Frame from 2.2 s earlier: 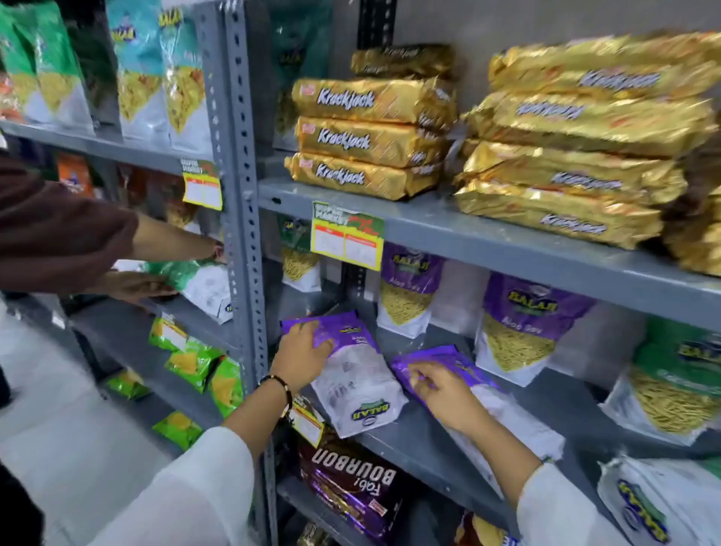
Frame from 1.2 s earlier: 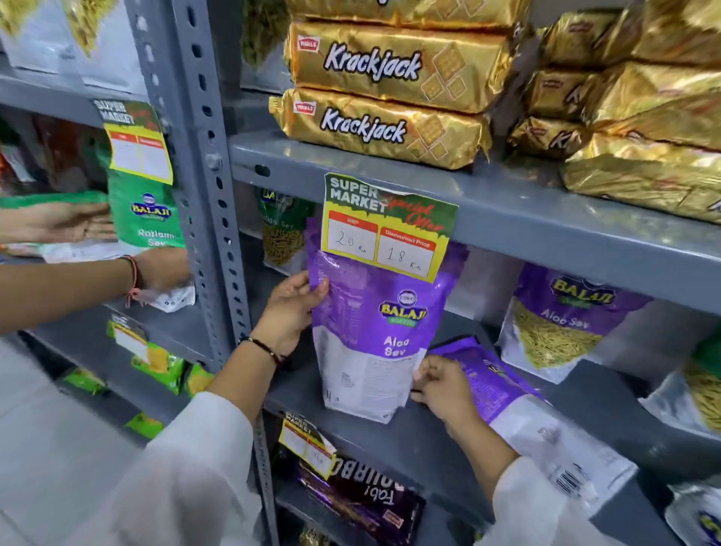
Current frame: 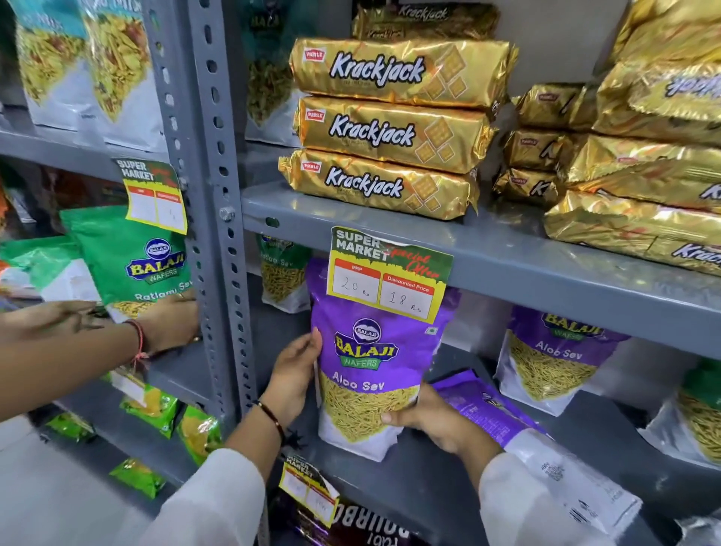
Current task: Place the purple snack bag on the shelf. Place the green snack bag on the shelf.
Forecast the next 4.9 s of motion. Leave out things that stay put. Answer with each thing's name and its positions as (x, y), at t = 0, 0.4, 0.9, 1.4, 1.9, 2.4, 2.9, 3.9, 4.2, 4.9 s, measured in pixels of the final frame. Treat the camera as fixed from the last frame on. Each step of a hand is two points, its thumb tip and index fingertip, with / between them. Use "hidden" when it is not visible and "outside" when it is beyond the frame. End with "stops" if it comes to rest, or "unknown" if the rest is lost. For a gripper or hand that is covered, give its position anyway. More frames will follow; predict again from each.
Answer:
purple Aloo Sev snack bag: (370, 360) (362, 360) (339, 365) stops
purple Aloo Sev snack bag: (535, 450) (535, 450) (511, 462) (533, 440) (560, 423) (574, 433) (545, 418) (504, 408) stops
green Ratlami Sev snack bag: (702, 533) (702, 533) (702, 533) (702, 533) (702, 533) (702, 533) (702, 533) outside outside outside
left hand: (324, 333)/(336, 334) (303, 339)/(305, 347) (464, 439)/(468, 456) (506, 419)/(510, 411) (532, 410)/(538, 397) (608, 474)/(589, 452) (512, 387)/(511, 384) outside outside outside
right hand: (382, 425)/(377, 390) (407, 418)/(405, 384) (582, 466)/(592, 480) (637, 498)/(635, 492) (608, 510)/(626, 517) (577, 524)/(587, 471) (595, 497)/(595, 464) outside outside outside

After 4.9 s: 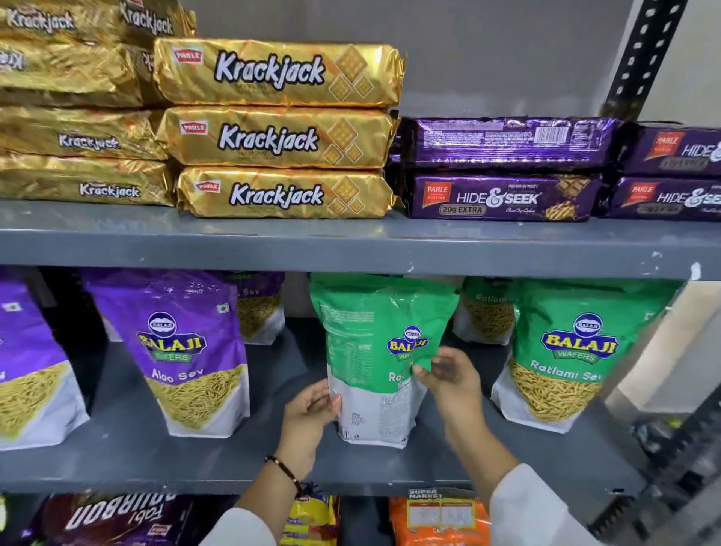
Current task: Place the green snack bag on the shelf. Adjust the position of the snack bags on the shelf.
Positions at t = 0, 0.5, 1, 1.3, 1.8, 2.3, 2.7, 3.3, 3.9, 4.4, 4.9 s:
green Ratlami Sev snack bag: (380, 358) (373, 358) (368, 356) (365, 356) (365, 355) (365, 355) (365, 355) (365, 355) (365, 355) (364, 354) (377, 350)
green Ratlami Sev snack bag: (575, 351) (575, 351) (575, 351) (575, 351) (575, 351) (553, 347) (546, 354) (537, 352) (564, 363) stops
left hand: (337, 406)/(335, 384) (376, 434)/(360, 409) (335, 377)/(323, 353) (325, 380)/(310, 356) (476, 400)/(485, 361) (524, 407)/(526, 370) (552, 413)/(541, 370) (556, 429)/(525, 369) (366, 413)/(374, 404) (336, 419)/(332, 381) (351, 411)/(344, 379)
right hand: (419, 375)/(435, 362) (361, 413)/(378, 358) (400, 355)/(395, 342) (398, 360)/(398, 341) (603, 380)/(614, 375) (580, 382)/(572, 363) (580, 392)/(575, 372) (586, 388)/(583, 367) (450, 398)/(457, 376) (381, 419)/(395, 383) (395, 416)/(406, 375)

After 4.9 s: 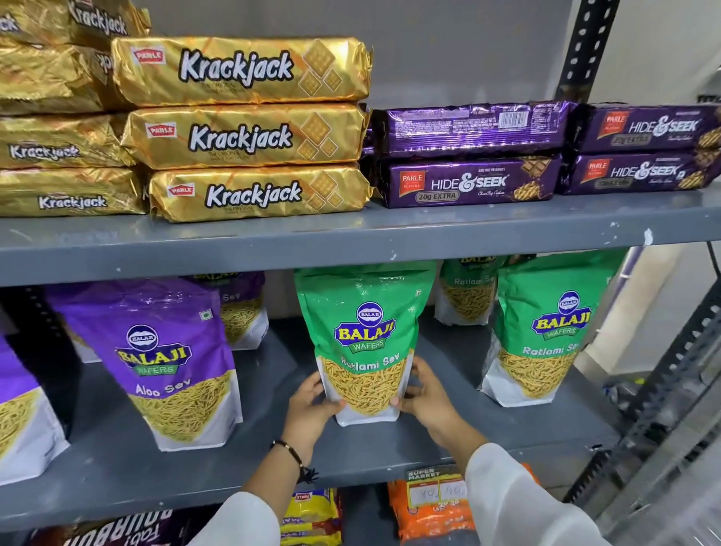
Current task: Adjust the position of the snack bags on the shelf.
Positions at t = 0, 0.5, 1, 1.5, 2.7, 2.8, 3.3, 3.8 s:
purple Aloo Sev snack bag: (22, 411) (22, 411) (22, 411) (22, 411) (22, 411) (22, 411) outside outside
purple Aloo Sev snack bag: (163, 366) (163, 366) (163, 366) (163, 366) (182, 361) stops
green Ratlami Sev snack bag: (365, 341) (362, 343) (382, 345) stops
left hand: (345, 403)/(336, 373) (346, 408)/(334, 378) (306, 419)/(306, 402) (147, 419)/(147, 383) (175, 417)/(156, 377) (168, 423)/(139, 387) outside outside
right hand: (389, 403)/(395, 362) (386, 406)/(394, 363) (381, 408)/(379, 404) (239, 414)/(249, 380) (222, 416)/(242, 386) (236, 417)/(250, 401) (73, 444)/(70, 422) (3, 443)/(12, 409)

